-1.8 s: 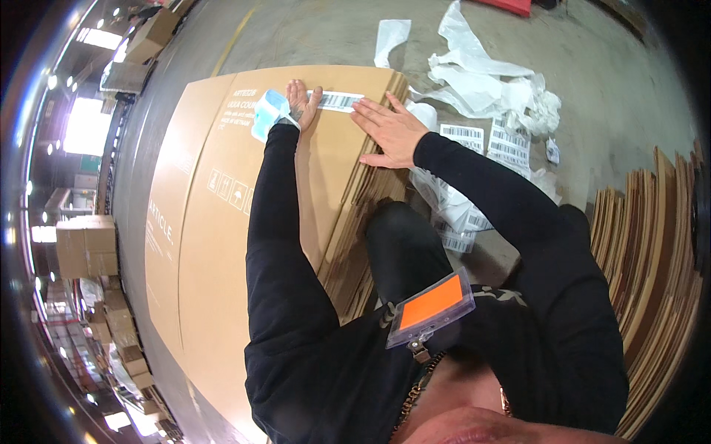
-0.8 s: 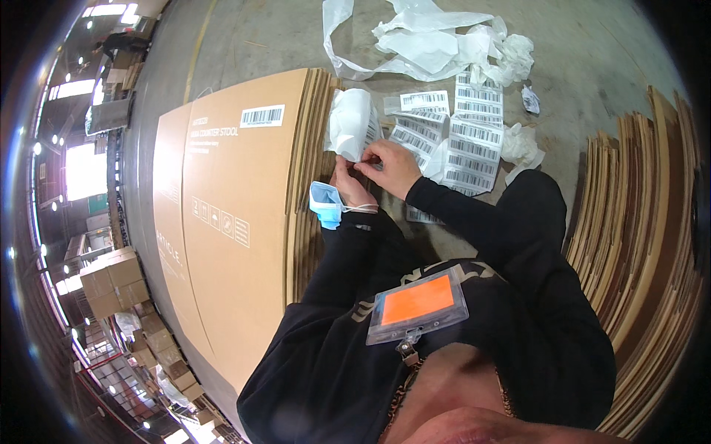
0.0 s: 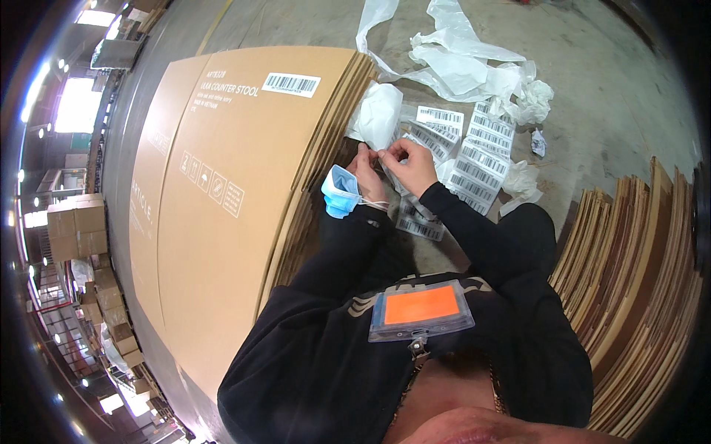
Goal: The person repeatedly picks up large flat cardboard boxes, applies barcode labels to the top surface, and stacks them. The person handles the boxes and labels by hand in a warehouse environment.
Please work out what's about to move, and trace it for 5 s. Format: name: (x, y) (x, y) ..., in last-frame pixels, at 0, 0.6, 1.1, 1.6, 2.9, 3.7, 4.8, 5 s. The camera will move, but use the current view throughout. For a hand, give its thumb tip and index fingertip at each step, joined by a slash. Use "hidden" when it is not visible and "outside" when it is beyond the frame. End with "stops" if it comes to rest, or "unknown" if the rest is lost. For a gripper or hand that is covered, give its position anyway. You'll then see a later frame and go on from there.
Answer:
white barcode label: (378, 150) (380, 150) (419, 138) (464, 145) (420, 184) (77, 237) (71, 306) (83, 290)
left hand: (359, 143)/(376, 155) (354, 142)/(371, 153) (370, 145)/(372, 150) (452, 176)/(446, 159) (373, 172)/(362, 179) (86, 259)/(74, 267) (108, 295)/(120, 298) (120, 288)/(130, 282)
right hand: (382, 153)/(391, 157) (380, 151)/(387, 151) (435, 144)/(432, 149) (478, 128)/(481, 140) (474, 186)/(475, 184) (329, 136)/(335, 115) (69, 296)/(65, 291) (79, 274)/(77, 268)

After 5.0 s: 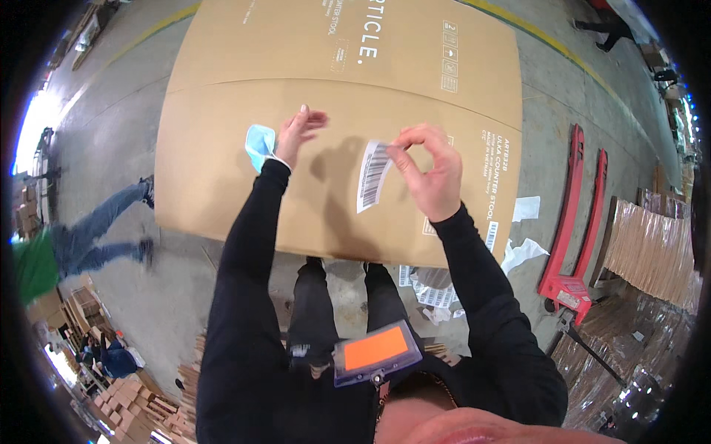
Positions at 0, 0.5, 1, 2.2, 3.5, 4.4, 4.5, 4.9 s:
white barcode label: (372, 175) (321, 92) (327, 82) (346, 60) (345, 51) (339, 42) (341, 42) (349, 33)
left hand: (311, 108)/(322, 116) (321, 108)/(333, 115) (337, 109)/(336, 109) (349, 63)/(342, 68) (349, 61)/(341, 64) (338, 104)/(318, 85) (339, 104)/(319, 85) (330, 104)/(316, 85)
right hand: (391, 152)/(399, 147) (350, 71)/(357, 69) (345, 62)/(352, 59) (357, 33)/(364, 30) (356, 34)/(363, 31) (337, 63)/(341, 40) (336, 44)/(348, 22) (337, 119)/(337, 88)

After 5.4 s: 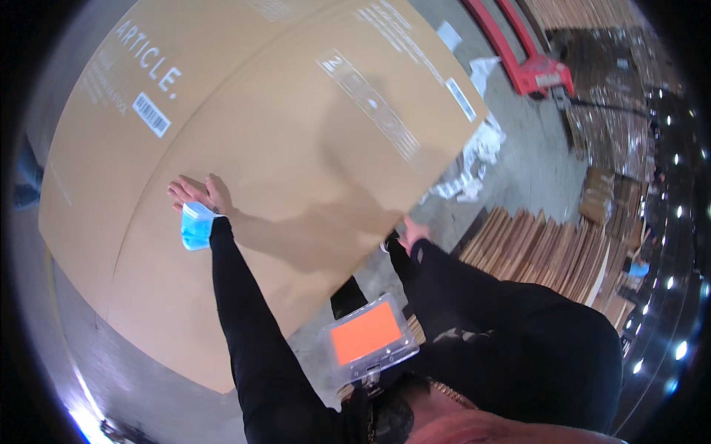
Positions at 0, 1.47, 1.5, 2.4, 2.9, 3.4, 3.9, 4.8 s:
large flattened cardboard box: (228, 139) (247, 97) (209, 109) (236, 42) (215, 78) (236, 392) (360, 356) (319, 163)
left hand: (208, 174)/(175, 174) (324, 441)/(316, 442) outside unknown
right hand: (403, 214)/(406, 220) (546, 282)/(524, 267) (584, 292)/(560, 262) (535, 230)/(524, 220) (490, 294)/(483, 289) (490, 294)/(484, 290) (491, 278)/(491, 261) (437, 263)/(438, 227)

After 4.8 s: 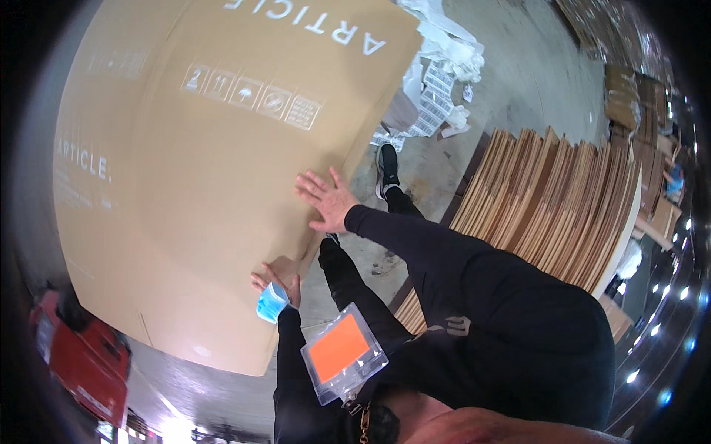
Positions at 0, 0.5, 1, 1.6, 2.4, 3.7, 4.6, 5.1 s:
large flattened cardboard box: (189, 166) (209, 109) stops
white barcode label: hidden hidden (417, 117) (417, 113) (415, 114) (384, 119) (261, 212) (215, 258)
white label backing strip: (402, 109) (402, 109) (387, 83) (391, 85) (392, 85) (415, 80) hidden hidden
left hand: (297, 276)/(261, 260) (391, 135)/(389, 139) (402, 108)/(401, 110) (406, 110)/(405, 114) (404, 111)/(404, 115) (367, 127)/(365, 127) (248, 237)/(246, 236) (217, 265)/(211, 267)
right hand: (311, 224)/(294, 187) (421, 129)/(422, 129) (415, 111)/(417, 110) (419, 109)/(417, 110) (423, 107)/(421, 108) (435, 133)/(427, 135) (278, 194)/(282, 194) (220, 253)/(207, 246)

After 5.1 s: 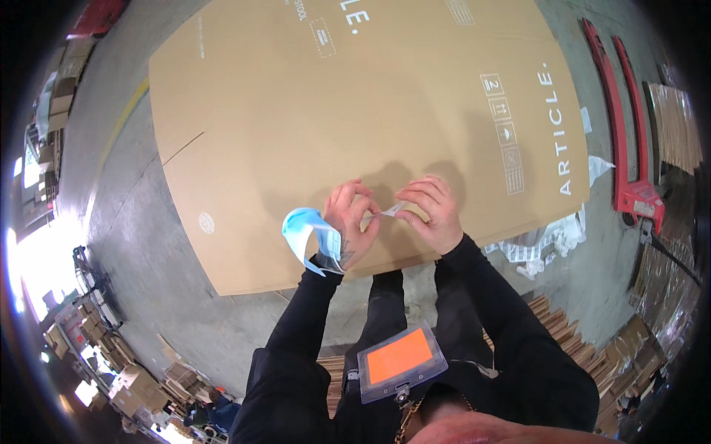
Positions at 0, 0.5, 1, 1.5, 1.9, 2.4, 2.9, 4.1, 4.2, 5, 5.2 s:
white barcode label: (390, 211) (430, 185) (402, 179) (269, 130) (272, 92) (339, 45) (321, 47) (307, 43) (308, 42) (305, 53) (317, 51)
left hand: (375, 217)/(372, 212) (411, 206)/(410, 201) (391, 186)/(392, 177) (288, 145)/(304, 136) (318, 117)/(319, 119) (332, 43)/(333, 51) (329, 51)/(331, 60) (326, 53)/(327, 60) (327, 55)/(327, 61) (312, 56)/(317, 64) (297, 85)/(294, 89)
right hand: (400, 213)/(402, 195) (426, 198)/(425, 181) (408, 181)/(411, 174) (338, 96)/(344, 95) (317, 50)/(323, 48) outside (327, 15)/(331, 12) (321, 20)/(331, 13) (322, 20)/(332, 14) (307, 22)/outside (314, 50)/(317, 20)

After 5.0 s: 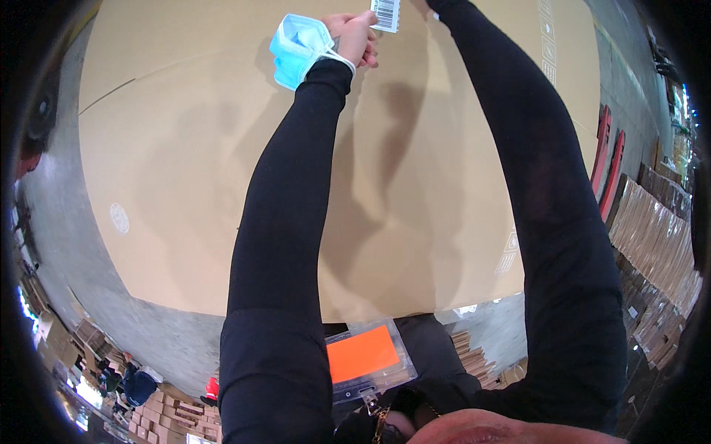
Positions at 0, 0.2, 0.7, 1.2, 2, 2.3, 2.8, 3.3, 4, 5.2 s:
large flattened cardboard box: (355, 100) (355, 100) (355, 100) (355, 100) (446, 175) (415, 168) hidden hidden hidden outside
white barcode label: (386, 11) (400, 17) outside outside stops
left hand: (375, 16)/(373, 32) (326, 48)/(315, 50) (318, 88)/(260, 74) (306, 90)/(247, 77) (331, 326)/(310, 313) (301, 365)/(302, 338) outside unknown
right hand: outside (372, 6)/outside (367, 31)/outside (375, 229)/(388, 181) (478, 267)/(464, 253) (482, 298)/(470, 287) (518, 411)/(506, 406) (619, 373)/(607, 364) unknown

